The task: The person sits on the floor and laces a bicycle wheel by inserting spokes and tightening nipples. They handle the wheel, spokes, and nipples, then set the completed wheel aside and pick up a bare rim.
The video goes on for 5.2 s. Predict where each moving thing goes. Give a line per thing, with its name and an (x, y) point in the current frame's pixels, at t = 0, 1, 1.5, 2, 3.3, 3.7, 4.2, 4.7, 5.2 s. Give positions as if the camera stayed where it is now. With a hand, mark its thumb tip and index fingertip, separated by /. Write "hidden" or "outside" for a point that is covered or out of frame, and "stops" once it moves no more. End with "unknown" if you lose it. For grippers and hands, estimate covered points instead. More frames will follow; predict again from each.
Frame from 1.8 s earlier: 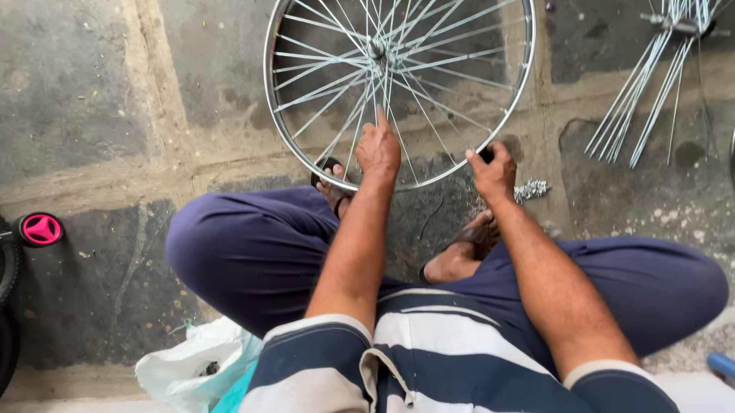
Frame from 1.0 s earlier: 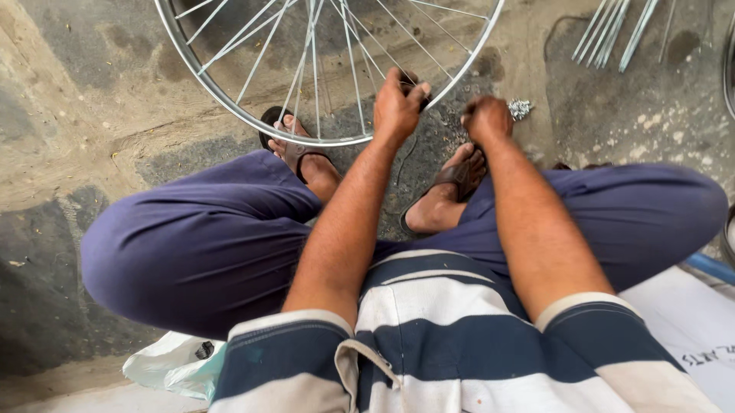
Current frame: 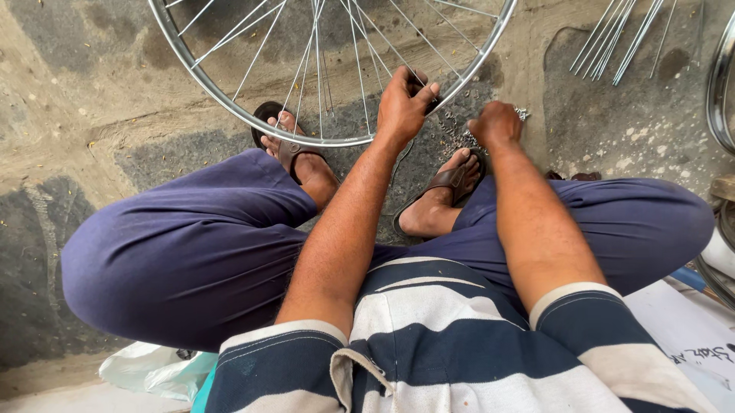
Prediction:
spoked silver bicycle wheel: (333, 34) (338, 19) (333, 40) (335, 24) (338, 37) (336, 36) (335, 68) (336, 67) (338, 82)
right hand: (476, 123)/(481, 121) (475, 113)/(478, 127) (484, 124)/(488, 121) (466, 110)/(468, 113) (442, 115)/(461, 109) (441, 110)/(451, 103) (453, 110)/(456, 99) (467, 142)/(460, 135) (469, 124)/(473, 124)

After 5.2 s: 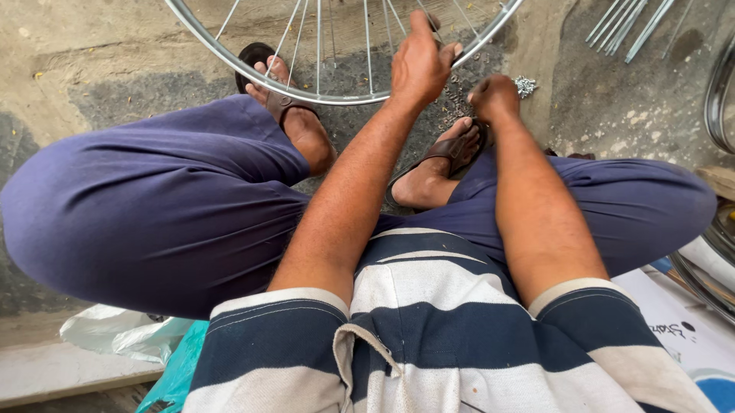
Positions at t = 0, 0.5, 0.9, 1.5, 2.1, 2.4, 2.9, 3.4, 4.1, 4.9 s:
spoked silver bicycle wheel: (342, 25) (341, 22) (343, 16) (339, 11) outside outside outside outside outside outside
left hand: (452, 47)/(430, 27) (456, 48)/(433, 27) (456, 50)/(432, 24) (456, 46)/(431, 22) (409, 52)/(397, 14) (418, 67)/(404, 61) (436, 69)/(423, 51) (436, 59)/(424, 44) (436, 54)/(426, 42) (440, 52)/(431, 46)
right hand: (472, 94)/(476, 94) (487, 86)/(490, 80) (486, 84)/(485, 78) (484, 109)/(482, 109) (472, 100)/(473, 101) (470, 95)/(475, 95) (489, 87)/(486, 86) (488, 87)/(489, 83) (458, 87)/(459, 80) (446, 78)/(467, 78)

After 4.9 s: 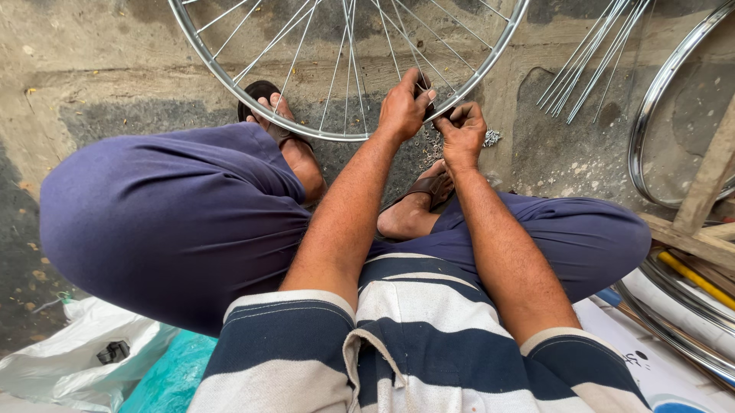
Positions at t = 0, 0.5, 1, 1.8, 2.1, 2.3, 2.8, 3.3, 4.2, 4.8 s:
spoked silver bicycle wheel: (348, 32) (345, 11) outside outside outside outside outside outside outside outside
left hand: (433, 92)/(425, 88) (432, 92)/(423, 80) (433, 102)/(423, 91) (443, 96)/(431, 79) (442, 100)/(430, 78) (443, 101)/(427, 81) (443, 99)/(428, 81) (438, 103)/(425, 83) (386, 29)/(365, 15) (384, 40)/(378, 43)
right hand: (435, 116)/(454, 117) (437, 118)/(441, 114) (439, 117)/(447, 109) (439, 115)/(446, 110) (439, 112)/(446, 110) (441, 113)/(444, 106) (442, 115)/(445, 106) (440, 106)/(442, 102) (440, 90)/(448, 96) (442, 87)/(464, 88)

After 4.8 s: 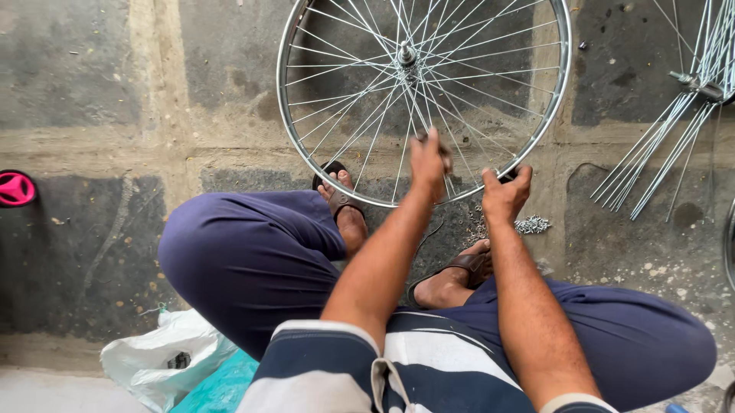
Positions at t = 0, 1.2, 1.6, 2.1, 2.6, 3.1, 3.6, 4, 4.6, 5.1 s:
spoked silver bicycle wheel: (418, 64) (427, 72) (424, 72) (404, 129) (400, 132) (399, 133) (395, 132) (394, 132) (396, 120) (393, 117)
left hand: (436, 129)/(433, 131) (390, 159)/(381, 144) (434, 160)/(432, 160) (463, 189)/(453, 179) (472, 179)/(464, 172) stops
right hand: (486, 168)/(508, 170) (485, 169)/(506, 167) (482, 167)/(505, 165) (518, 190)/(515, 188) (476, 216)/(476, 211) (477, 218)/(481, 214) (509, 212)/(512, 204) (505, 223)/(505, 220) (481, 220)/(483, 221) (509, 186)/(507, 181)

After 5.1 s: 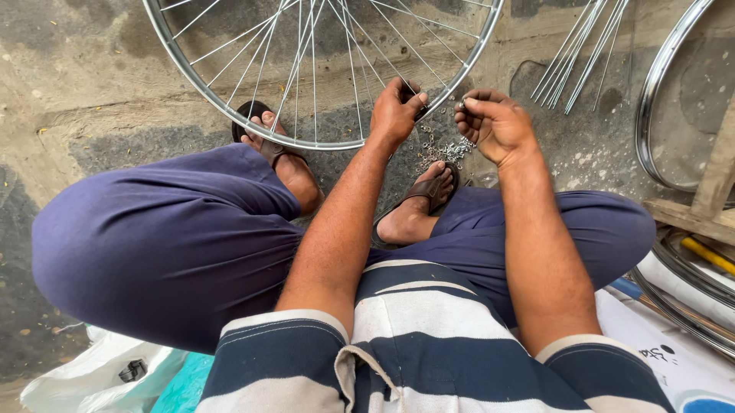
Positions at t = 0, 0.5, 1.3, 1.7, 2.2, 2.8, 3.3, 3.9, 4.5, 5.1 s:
spoked silver bicycle wheel: (322, 34) (323, 43) (331, 45) (327, 56) (327, 60) (329, 55) (332, 46) (323, 18) (375, 13) (375, 13)
small metal spoke nipple: (462, 104) (454, 112) (430, 117) hidden hidden hidden hidden hidden hidden hidden
left hand: (425, 96)/(415, 93) (424, 95)/(417, 92) (424, 94)/(416, 95) (425, 100)/(414, 88) (426, 98)/(413, 82) (428, 93)/(408, 75) (431, 93)/(410, 76) (433, 91)/(406, 80) (458, 110)/(463, 104) (458, 109)/(460, 102)
right hand: (471, 101)/(468, 97) (460, 115)/(461, 108) (434, 112)/(447, 110) (428, 111)/(431, 107) (453, 141)/(457, 137) (447, 130)/(453, 131) (443, 130)/(439, 128) (463, 113)/(466, 111) (471, 121)/(471, 114) (469, 115)/(468, 112)

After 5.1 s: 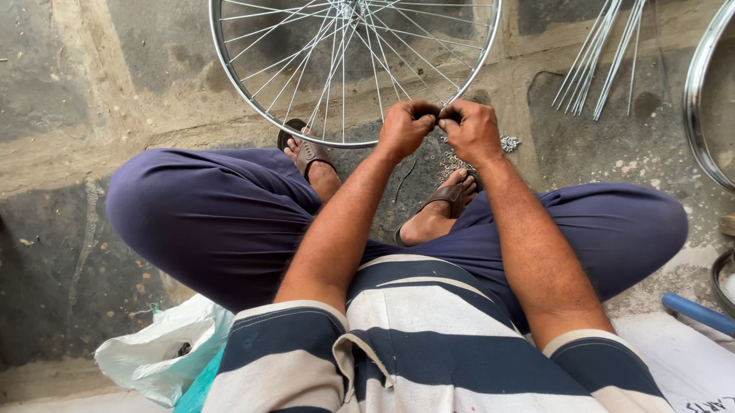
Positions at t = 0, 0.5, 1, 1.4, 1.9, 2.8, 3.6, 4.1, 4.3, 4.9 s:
spoked silver bicycle wheel: (354, 34) (343, 46) (326, 58) (326, 59) (327, 62) (326, 81) (320, 62) (323, 69) (326, 73) (320, 12)
left hand: (433, 114)/(437, 108) (403, 112)/(392, 107) (407, 104)/(399, 103) (407, 102)/(398, 104) (407, 103)/(398, 104) (418, 103)/(408, 88) (418, 102)/(402, 88) (421, 100)/(406, 87) (421, 102)/(406, 88) (409, 88)/(394, 85)
right hand: (443, 118)/(443, 116) (418, 142)/(418, 135) (421, 127)/(430, 125) (415, 125)/(425, 124) (419, 126)/(428, 124) (433, 150)/(431, 142) (445, 125)/(440, 122) (476, 134)/(469, 128) (472, 131)/(473, 127) (467, 137)/(469, 143)

